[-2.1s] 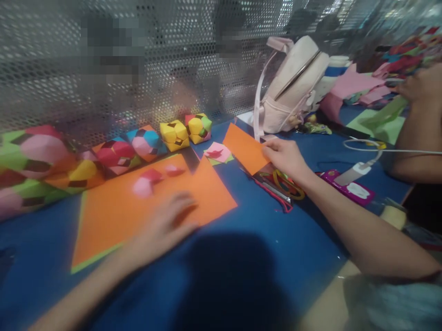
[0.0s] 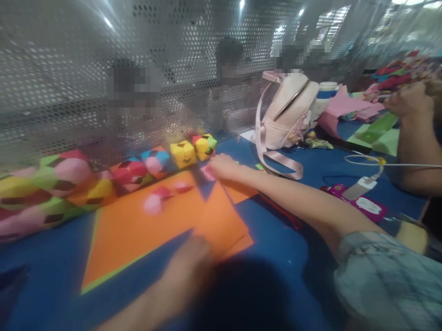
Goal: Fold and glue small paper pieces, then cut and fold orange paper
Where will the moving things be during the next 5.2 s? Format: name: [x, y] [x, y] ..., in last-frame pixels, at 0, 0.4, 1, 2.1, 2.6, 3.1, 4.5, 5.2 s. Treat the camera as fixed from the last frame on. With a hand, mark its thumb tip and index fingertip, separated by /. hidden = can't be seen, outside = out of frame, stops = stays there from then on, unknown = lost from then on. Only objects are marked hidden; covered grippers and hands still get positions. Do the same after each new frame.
large creased orange paper sheet: [221, 225] [222, 227] [223, 233] [194, 227] [222, 239] [223, 248] [223, 263] [221, 263]
small folded pink paper piece: [182, 188] [182, 188] hidden hidden hidden [166, 217] stops
left hand: [206, 262]/[211, 272] [210, 265]/[209, 276] [216, 264]/[212, 268] [157, 237]/[150, 245] [176, 268]/[181, 262] unknown

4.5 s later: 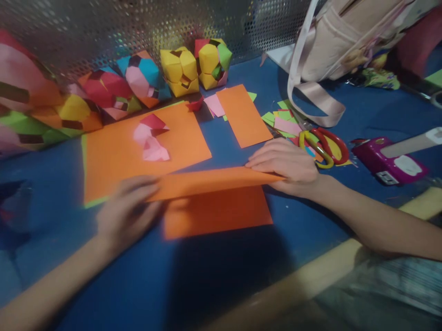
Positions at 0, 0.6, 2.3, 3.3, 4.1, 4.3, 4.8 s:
left hand: [157, 198]/[159, 193] [166, 203]/[171, 203] unknown
right hand: [259, 176]/[252, 178] [257, 180]/[248, 181] [255, 224]/[262, 231] [251, 208]/[259, 215] [256, 224]/[260, 228] [256, 224]/[246, 224] [255, 226]/[241, 227]

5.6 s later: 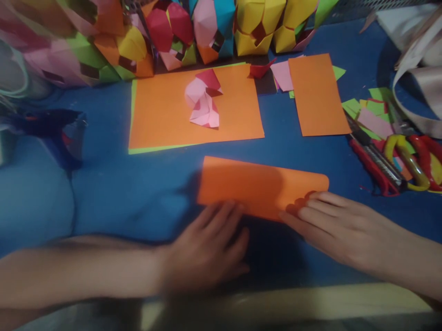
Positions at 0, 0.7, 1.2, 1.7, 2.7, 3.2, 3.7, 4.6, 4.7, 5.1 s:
large creased orange paper sheet: [260, 188] [259, 188] [250, 185] [253, 183] [255, 181] [255, 178] [257, 178] [255, 186] stops
left hand: [249, 267]/[245, 234] [246, 262]/[245, 234] [240, 249]/[242, 229] [236, 246]/[241, 228] [240, 230]/[245, 214] unknown
right hand: [307, 221]/[279, 217] [305, 221]/[279, 216] [314, 218]/[318, 227] [340, 194]/[347, 204] [330, 194]/[354, 205] [331, 193]/[351, 205] [301, 224]/[283, 227] [301, 225]/[282, 229] [304, 227]/[281, 230] [309, 226]/[286, 232]

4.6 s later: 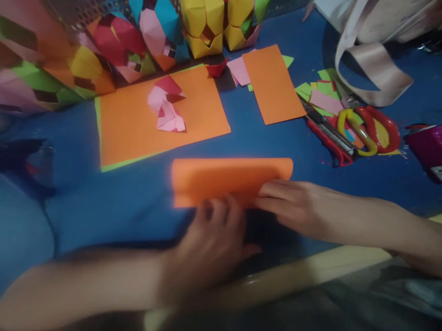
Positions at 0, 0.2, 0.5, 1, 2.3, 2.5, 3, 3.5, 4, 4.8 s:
large creased orange paper sheet: [230, 181] [231, 181] [230, 181] [226, 181] [223, 178] [219, 178] [219, 178] [220, 177] [221, 178] [222, 182]
left hand: [253, 244]/[237, 203] [252, 242]/[237, 203] [252, 241]/[238, 202] [249, 238]/[238, 203] [243, 232]/[234, 204] [242, 232]/[233, 204] [239, 230]/[238, 200] [239, 230]/[237, 205] [244, 234]/[244, 201] [244, 238]/[241, 203]

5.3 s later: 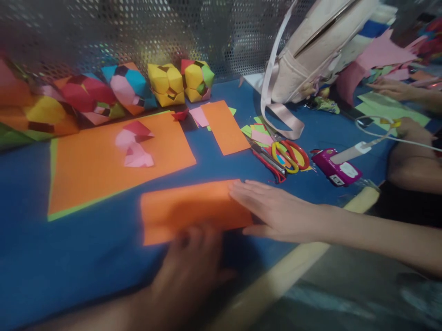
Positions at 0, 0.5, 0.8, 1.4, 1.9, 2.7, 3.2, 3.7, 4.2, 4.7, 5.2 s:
right hand: [240, 234]/[227, 197] [206, 221]/[182, 213] [194, 215]/[167, 212] [166, 219]/[142, 210] [167, 234]/[142, 222] [213, 218]/[192, 192] [244, 209]/[228, 179] [195, 215]/[173, 191] [181, 213]/[159, 190] [232, 205]/[215, 175] [173, 222]/[150, 201]

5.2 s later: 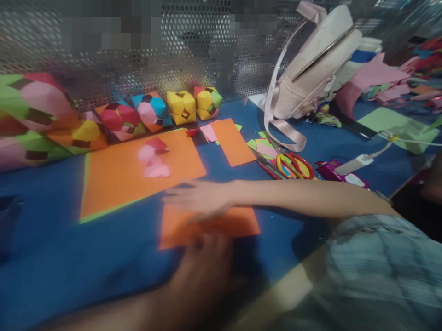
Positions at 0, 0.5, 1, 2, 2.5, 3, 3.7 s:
large creased orange paper sheet: [209, 221] [206, 219] [209, 217] [215, 206] [216, 177] [208, 163] [237, 208]
left hand: [236, 276]/[222, 240] [236, 274]/[224, 237] [235, 267]/[220, 239] [189, 189]/[183, 194] [190, 176]/[180, 183] [176, 168]/[173, 175] unknown
right hand: [186, 228]/[165, 208] [215, 217]/[202, 199] [230, 206]/[231, 197] [239, 188]/[231, 182] [241, 163]/[259, 167] [241, 150]/[242, 155] [242, 166]/[252, 175]

